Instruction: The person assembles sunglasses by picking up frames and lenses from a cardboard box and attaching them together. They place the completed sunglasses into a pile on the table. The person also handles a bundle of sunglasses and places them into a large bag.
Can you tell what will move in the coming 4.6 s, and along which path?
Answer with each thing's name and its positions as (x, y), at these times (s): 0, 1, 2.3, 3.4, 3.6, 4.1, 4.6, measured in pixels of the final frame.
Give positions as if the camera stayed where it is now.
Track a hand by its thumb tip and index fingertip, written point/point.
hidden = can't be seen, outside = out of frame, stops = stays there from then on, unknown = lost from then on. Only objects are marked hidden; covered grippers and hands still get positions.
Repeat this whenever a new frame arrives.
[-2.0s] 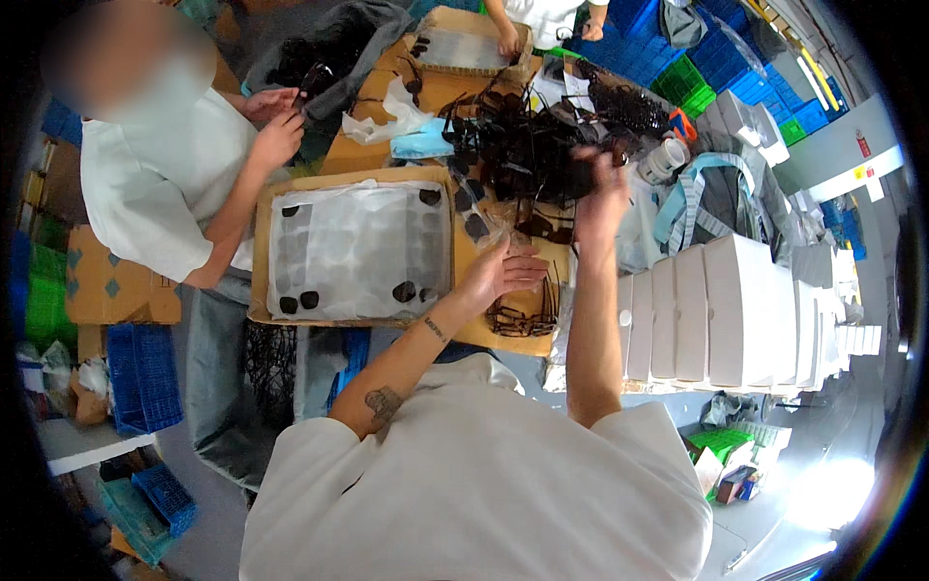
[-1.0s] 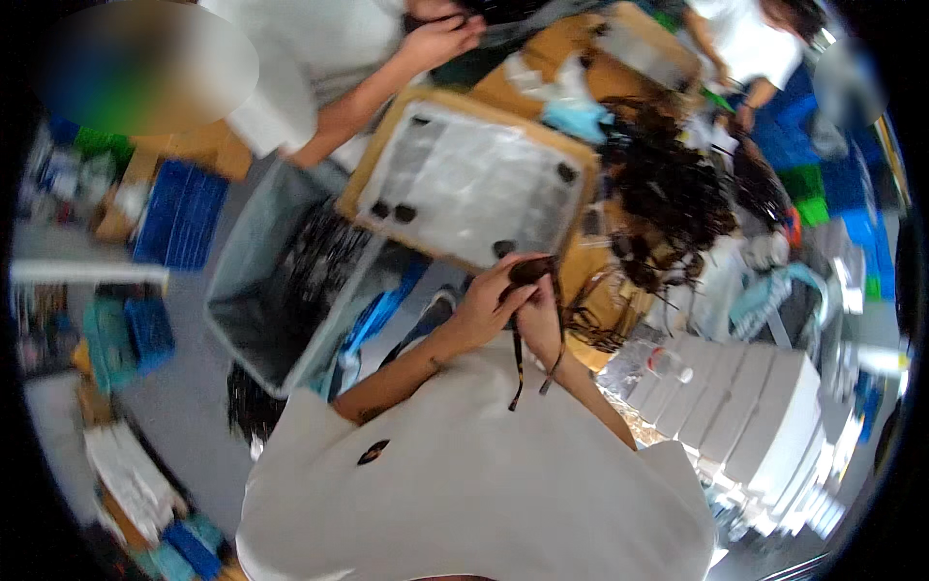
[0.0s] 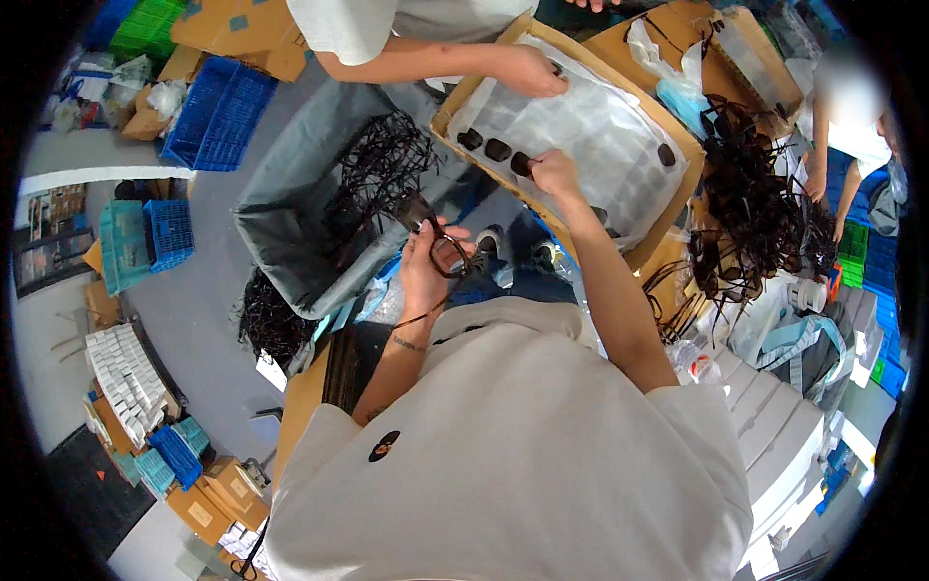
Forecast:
tortoiseshell sunglasses: (434, 237) (634, 266) (614, 248) (593, 234) (589, 236) (704, 293) (682, 328)
dark sunglass lens: hidden hidden (575, 219) (554, 202) (551, 201) (560, 203) (572, 206)
left hand: (422, 223)/(443, 223) (592, 271)/(604, 250) (561, 261)/(573, 238) (548, 239)/(536, 226) (545, 245)/(540, 228) (623, 280)/(643, 270) (642, 331)/(661, 292)
right hand: (526, 163)/(535, 168) (586, 271)/(583, 254) (587, 223)/(595, 210) (559, 199)/(564, 191) (565, 200)/(569, 196) (628, 309)/(612, 299) (672, 305)/(675, 292)

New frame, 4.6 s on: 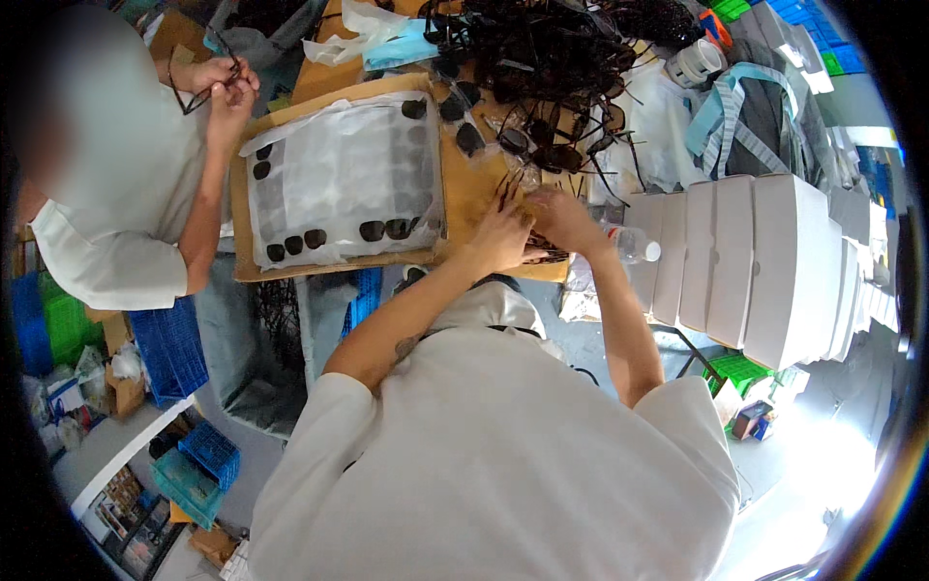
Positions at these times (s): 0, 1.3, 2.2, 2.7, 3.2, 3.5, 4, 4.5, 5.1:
tortoiseshell sunglasses: hidden (628, 135) (373, 251) (294, 306) (269, 347) (273, 300) (390, 242) (285, 300) (290, 375)
dark sunglass lens: hidden hidden hidden (322, 248) (284, 219) (260, 229) (260, 229) (260, 229) (268, 224)
dark sunglass lens: hidden hidden hidden hidden hidden hidden hidden (350, 217) (286, 203)
left hand: (542, 258)/(532, 209) (473, 163)/(503, 160) (364, 251)/(382, 239) (285, 308)/(298, 301) (258, 353)/(275, 341) (265, 308)/(291, 305) (389, 260)/(398, 237) (271, 295)/(284, 289) (281, 368)/(289, 359)
right hand: (543, 214)/(538, 200) (665, 82)/(630, 71) (402, 251)/(402, 238) (335, 250)/(337, 248) (285, 211)/(289, 204) (274, 212)/(288, 211) (400, 255)/(391, 255) (338, 230)/(332, 211) (280, 215)/(281, 199)

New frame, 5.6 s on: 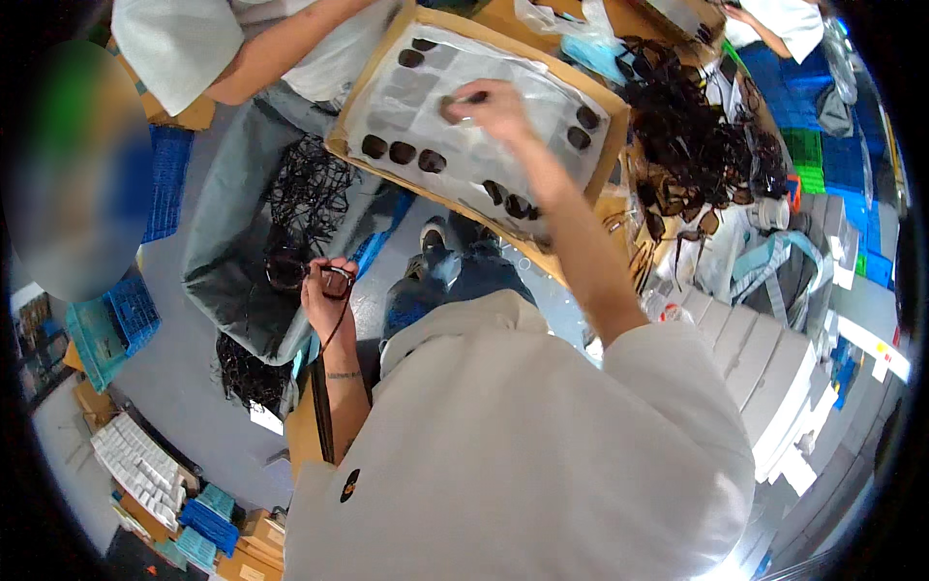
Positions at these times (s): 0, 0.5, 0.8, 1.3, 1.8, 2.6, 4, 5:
tortoiseshell sunglasses: (311, 276) (346, 249) (351, 244) (325, 270) (304, 298) (543, 232) (592, 261) hidden
dark sunglass lens: (451, 107) (551, 195) stops
dark sunglass lens: (476, 97) (522, 125) (551, 145) (434, 106) (386, 112) hidden (379, 117) (379, 117)
left hand: (310, 267)/(324, 262) (344, 233)/(359, 231) (349, 233)/(364, 231) (320, 256)/(335, 252) (301, 288)/(314, 283) (541, 227)/(554, 248) (583, 289)/(610, 230) (637, 277)/(634, 245)
right hand: (453, 111)/(458, 104) (558, 182)/(561, 173) (537, 151)/(536, 152) (436, 102)/(437, 102) (394, 108)/(398, 104) (592, 290)/(587, 282) (604, 261)/(605, 262) (723, 218)/(724, 206)

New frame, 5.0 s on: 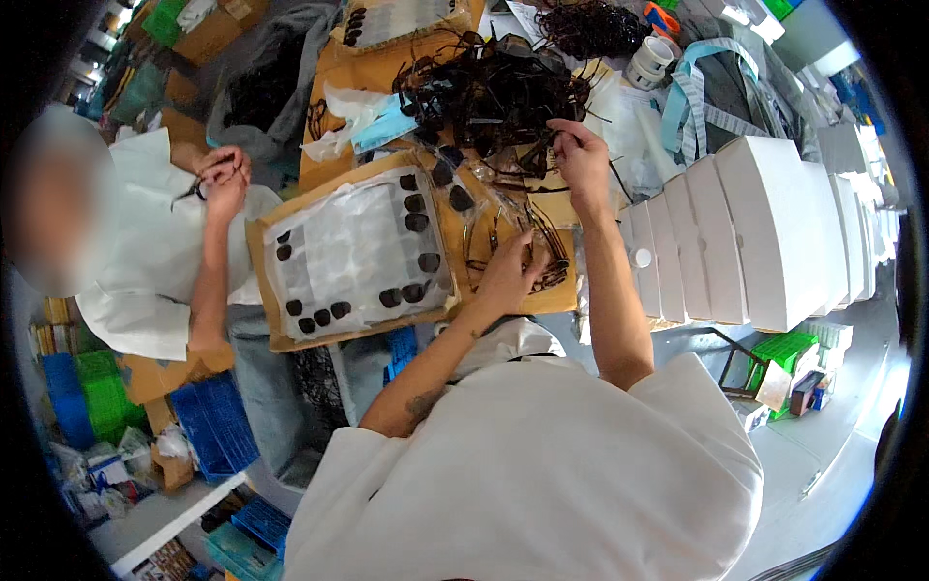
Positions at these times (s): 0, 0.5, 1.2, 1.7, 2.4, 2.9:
tortoiseshell sunglasses: (528, 250) (418, 271) (425, 273) (345, 357) (352, 403) (370, 360)
dark sunglass lens: hidden hidden hidden (414, 307) (319, 296) (291, 312)
left hand: (545, 258)/(528, 233) (428, 277)/(430, 297) (425, 289)/(419, 273) (349, 343)/(365, 342) (342, 397)/(363, 386) (375, 362)/(373, 369)
right hand: (561, 133)/(552, 123) (531, 247)/(517, 230) (421, 289)/(414, 279) (436, 287)/(428, 274) (322, 284)/(323, 274) (390, 353)/(376, 347)

